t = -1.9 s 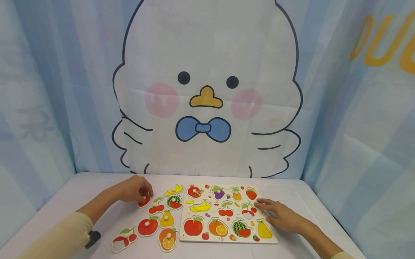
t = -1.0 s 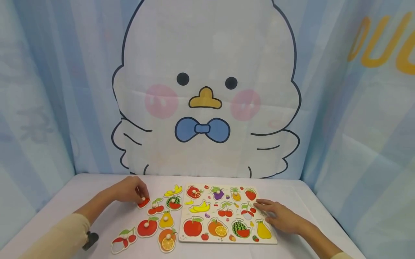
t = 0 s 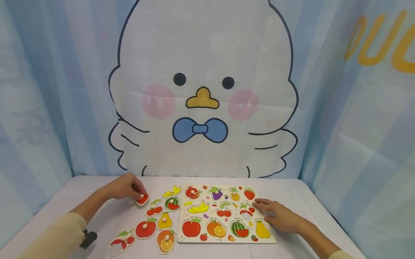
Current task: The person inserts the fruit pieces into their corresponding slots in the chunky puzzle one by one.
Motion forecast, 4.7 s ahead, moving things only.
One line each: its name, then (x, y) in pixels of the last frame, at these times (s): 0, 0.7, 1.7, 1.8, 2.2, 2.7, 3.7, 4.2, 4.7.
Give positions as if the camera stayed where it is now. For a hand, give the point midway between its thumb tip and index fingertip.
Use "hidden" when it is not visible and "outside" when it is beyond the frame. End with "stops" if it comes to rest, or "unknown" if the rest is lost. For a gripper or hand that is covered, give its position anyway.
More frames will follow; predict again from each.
red strawberry puzzle piece: (142, 199) (155, 195) (187, 191) (190, 192) (201, 192) (215, 192) (238, 193) (246, 194) (249, 195)
left hand: (147, 196) (159, 193) (191, 189) (193, 189) (204, 190) (218, 189) (241, 191) (249, 193) (252, 193)

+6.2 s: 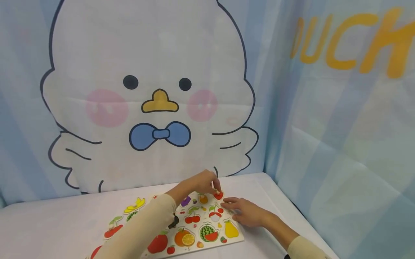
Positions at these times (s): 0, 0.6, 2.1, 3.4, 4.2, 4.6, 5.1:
yellow banana puzzle piece: (135, 206) (135, 206) (135, 206) (135, 205) (144, 207) (149, 208) (155, 212)
left hand: (219, 192) (197, 197) (137, 204) (139, 204) (148, 206) (152, 207) (160, 211)

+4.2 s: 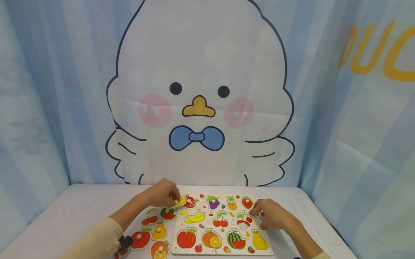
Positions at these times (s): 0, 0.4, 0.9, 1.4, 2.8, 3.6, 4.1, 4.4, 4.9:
yellow banana puzzle piece: (176, 202) (181, 205) (187, 209) (193, 215) stops
left hand: (180, 202) (184, 204) (191, 209) (196, 213) (199, 218) (198, 213) (187, 212) (180, 211) (167, 213)

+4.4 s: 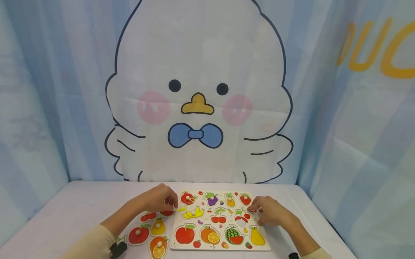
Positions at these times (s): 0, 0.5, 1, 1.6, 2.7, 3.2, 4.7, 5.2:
red cherry puzzle piece: (148, 216) (148, 216) (148, 216) (148, 216) (147, 212) (155, 210) (186, 208) (197, 210)
left hand: (179, 208) (166, 210) (156, 213) (152, 214) (151, 209) (160, 207) (190, 206) (201, 207)

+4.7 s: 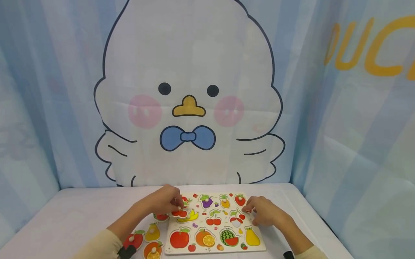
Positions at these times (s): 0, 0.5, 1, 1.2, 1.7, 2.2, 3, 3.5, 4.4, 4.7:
red cherry puzzle piece: (180, 212) (191, 213) (202, 217) (205, 218) (209, 217) (214, 217) stops
left hand: (184, 209) (196, 210) (205, 214) (208, 215) (212, 215) (217, 215) (217, 216) (216, 217) (213, 219) (206, 218)

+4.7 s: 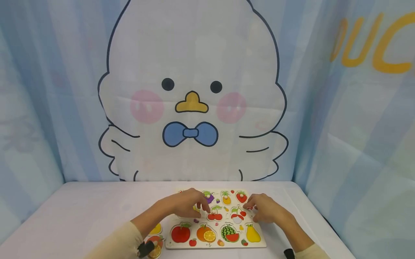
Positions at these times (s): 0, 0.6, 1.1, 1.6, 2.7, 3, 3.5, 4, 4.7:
red and white lychee puzzle piece: (110, 246) (110, 246) (110, 246) (110, 246) (110, 246) (109, 250) (109, 249) (119, 243) (149, 233)
left hand: (207, 214) (187, 212) (164, 218) (145, 226) (116, 244) (116, 243) (115, 242) (125, 236) (154, 226)

